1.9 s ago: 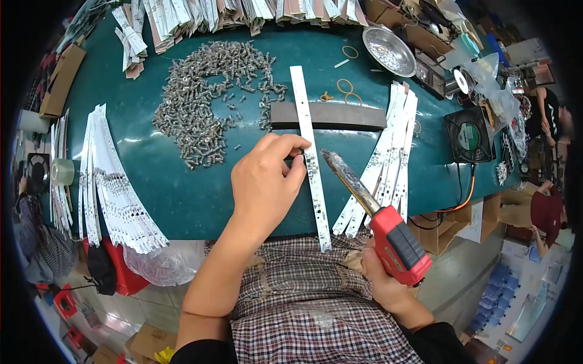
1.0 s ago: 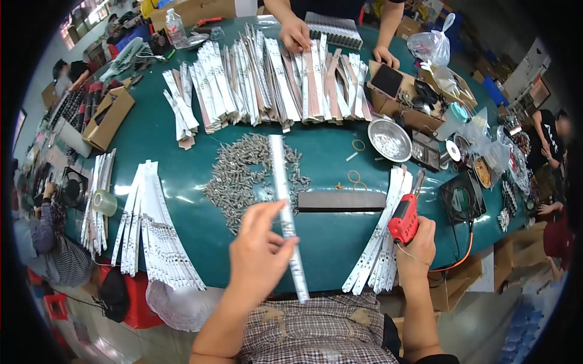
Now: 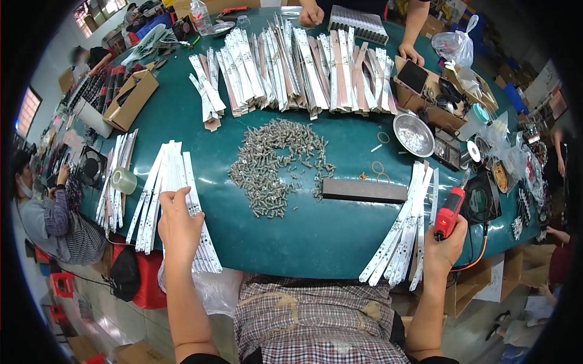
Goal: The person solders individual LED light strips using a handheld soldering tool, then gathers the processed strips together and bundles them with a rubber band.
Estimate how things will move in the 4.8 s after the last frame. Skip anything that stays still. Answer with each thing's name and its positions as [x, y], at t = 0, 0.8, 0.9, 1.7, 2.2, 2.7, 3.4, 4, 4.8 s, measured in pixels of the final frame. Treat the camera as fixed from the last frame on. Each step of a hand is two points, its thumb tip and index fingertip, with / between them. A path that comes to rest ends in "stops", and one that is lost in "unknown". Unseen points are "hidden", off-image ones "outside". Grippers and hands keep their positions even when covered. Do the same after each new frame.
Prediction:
red soldering gun: [451, 208] [471, 234] [472, 239] [433, 240] [431, 240] [432, 235] [424, 250] [423, 245] [419, 273]
white LED strip: [432, 223] [432, 238] [430, 245] [380, 240] [377, 239] [379, 238] [377, 238] [376, 239] [349, 220]
left hand: [198, 215]/[187, 190] [297, 209]/[293, 207] [298, 212]/[294, 209] [367, 244]/[367, 240] [369, 245]/[367, 241] [370, 246]/[372, 244] [371, 245]/[371, 244] [371, 244]/[372, 240] [345, 218]/[339, 218]
right hand: [435, 228]/[452, 216] [434, 254]/[461, 236] [434, 261]/[457, 241] [386, 261]/[403, 246] [384, 262]/[400, 246] [388, 259]/[404, 246] [376, 267]/[400, 248] [375, 265]/[396, 248] [386, 291]/[398, 278]

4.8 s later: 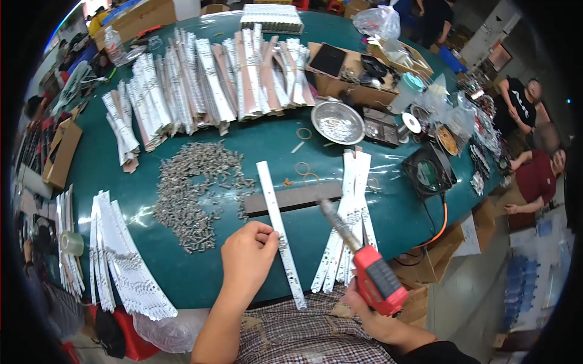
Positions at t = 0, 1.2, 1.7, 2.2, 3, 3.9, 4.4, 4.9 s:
red soldering gun: [373, 271] [349, 283] [349, 284] [349, 283] [416, 256] [342, 192] [388, 181] [428, 207]
white LED strip: [281, 235] [279, 235] [278, 235] [278, 235] [279, 234] [172, 249] [135, 255] hidden
white LED strip: hidden hidden hidden hidden hidden hidden [356, 214] [381, 230]
right hand: [342, 299]/[352, 281] [327, 306]/[329, 296] [325, 306]/[328, 295] [325, 304]/[327, 292] [383, 269]/[385, 262] [341, 218]/[354, 198] [354, 214]/[377, 197] [376, 237]/[403, 210]

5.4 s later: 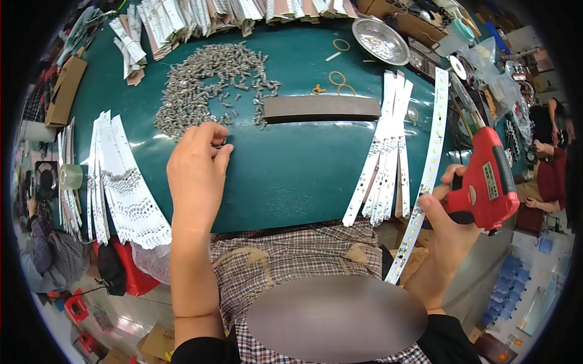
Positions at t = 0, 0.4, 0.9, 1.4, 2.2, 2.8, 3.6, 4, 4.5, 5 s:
red soldering gun: [485, 170] [475, 177] [442, 157] [415, 146] [409, 146] [393, 166] [418, 222] [387, 226] stops
white LED strip: [430, 175] [413, 172] [382, 165] [348, 169] [345, 170] [337, 170] [311, 152] stops
left hand: [227, 147]/[222, 136] [265, 130]/[252, 129] [263, 135]/[258, 133] [326, 182]/[331, 173] [328, 185]/[332, 175] [328, 184]/[327, 179] [294, 151]/[288, 142] [296, 153]/[300, 141] stops
right hand: [420, 197]/[456, 167] [401, 211]/[441, 171] [373, 195]/[404, 159] [345, 198]/[374, 162] [342, 198]/[370, 163] [334, 206]/[364, 167] [379, 250]/[387, 224] [353, 251]/[359, 236] stops

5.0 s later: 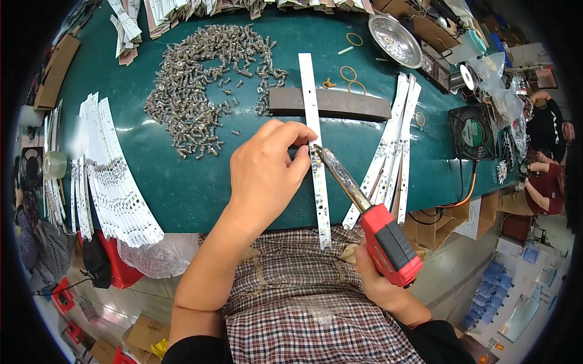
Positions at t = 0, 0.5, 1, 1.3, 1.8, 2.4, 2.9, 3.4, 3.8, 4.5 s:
red soldering gun: [385, 235] [403, 229] [459, 189] [425, 151] [408, 137] [423, 125] [430, 129] [411, 128] [503, 184] [492, 205]
white LED strip: [315, 150] [318, 149] [315, 150] [293, 143] [118, 166] [119, 171] [119, 171] hidden hidden hidden
white LED strip: hidden hidden hidden hidden hidden hidden [396, 144] [400, 94] [448, 176] [445, 202]
left hand: [301, 151]/[308, 138] [304, 148]/[307, 135] [328, 176]/[321, 131] [308, 173]/[295, 121] [117, 179]/[94, 150] [104, 177]/[87, 152] [108, 178]/[92, 153] [105, 179]/[88, 156] [229, 116]/[224, 112] [236, 83]/[226, 85]
right hand: [350, 253]/[357, 240] [375, 246]/[378, 235] [434, 215]/[471, 192] [416, 174]/[445, 158] [403, 161]/[426, 145] [400, 152]/[428, 134] [404, 153]/[435, 137] [402, 157]/[429, 138] [445, 198]/[474, 179] [442, 234]/[466, 207]

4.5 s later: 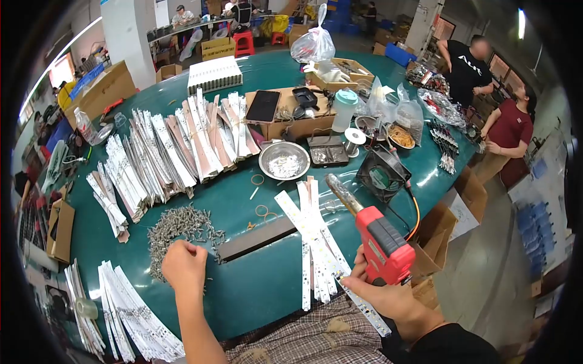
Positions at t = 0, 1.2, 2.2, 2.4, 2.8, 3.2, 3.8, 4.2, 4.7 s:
red soldering gun: [380, 237] [325, 242] [322, 254] [347, 258] [345, 289] [332, 296] [326, 296] [327, 297] [356, 263]
white LED strip: [332, 264] [280, 268] [272, 272] [262, 268] stops
left hand: [197, 250]/[192, 253] [268, 283]/[274, 277] [263, 273]/[265, 274] [253, 268]/[253, 271] [247, 272]/[241, 266] [249, 275]/[248, 265] [249, 273]/[248, 266] unknown
right hand: [344, 283]/[354, 256] [287, 286]/[302, 254] [290, 291]/[303, 267] [313, 295]/[318, 270] [323, 320]/[325, 310] [317, 322]/[316, 312] [312, 321]/[311, 311] [313, 322]/[313, 313] [332, 285]/[335, 274]

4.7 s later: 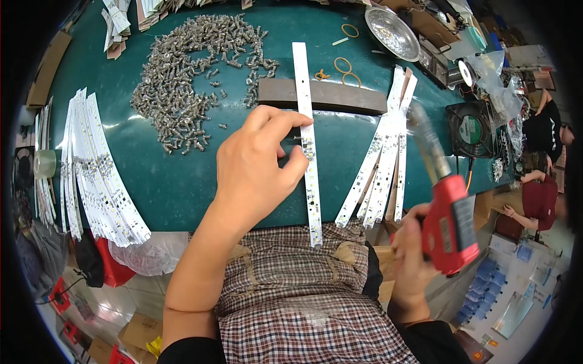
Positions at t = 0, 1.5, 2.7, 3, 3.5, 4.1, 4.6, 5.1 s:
red soldering gun: [450, 214] [468, 135] [459, 166] [448, 167] [441, 166] [438, 166] [435, 172] [441, 193]
white LED strip: [308, 144] [108, 171] hidden hidden hidden hidden hidden hidden
white LED strip: hidden [408, 135] [389, 171] [375, 168] [369, 172] [366, 174] [358, 174] [318, 143]
left hand: [298, 148]/[304, 128] [96, 171]/[77, 143] [333, 174]/[335, 161] [351, 183]/[353, 176] [352, 193]/[349, 180] [350, 192]/[346, 174] [350, 190]/[347, 173] [311, 147]/[307, 137]
right hand: [405, 222]/[413, 208] [411, 143]/[444, 129] [395, 194]/[423, 168] [380, 201]/[408, 172] [371, 205]/[403, 168] [372, 203]/[403, 165] [361, 210]/[393, 172] [378, 217]/[400, 189]

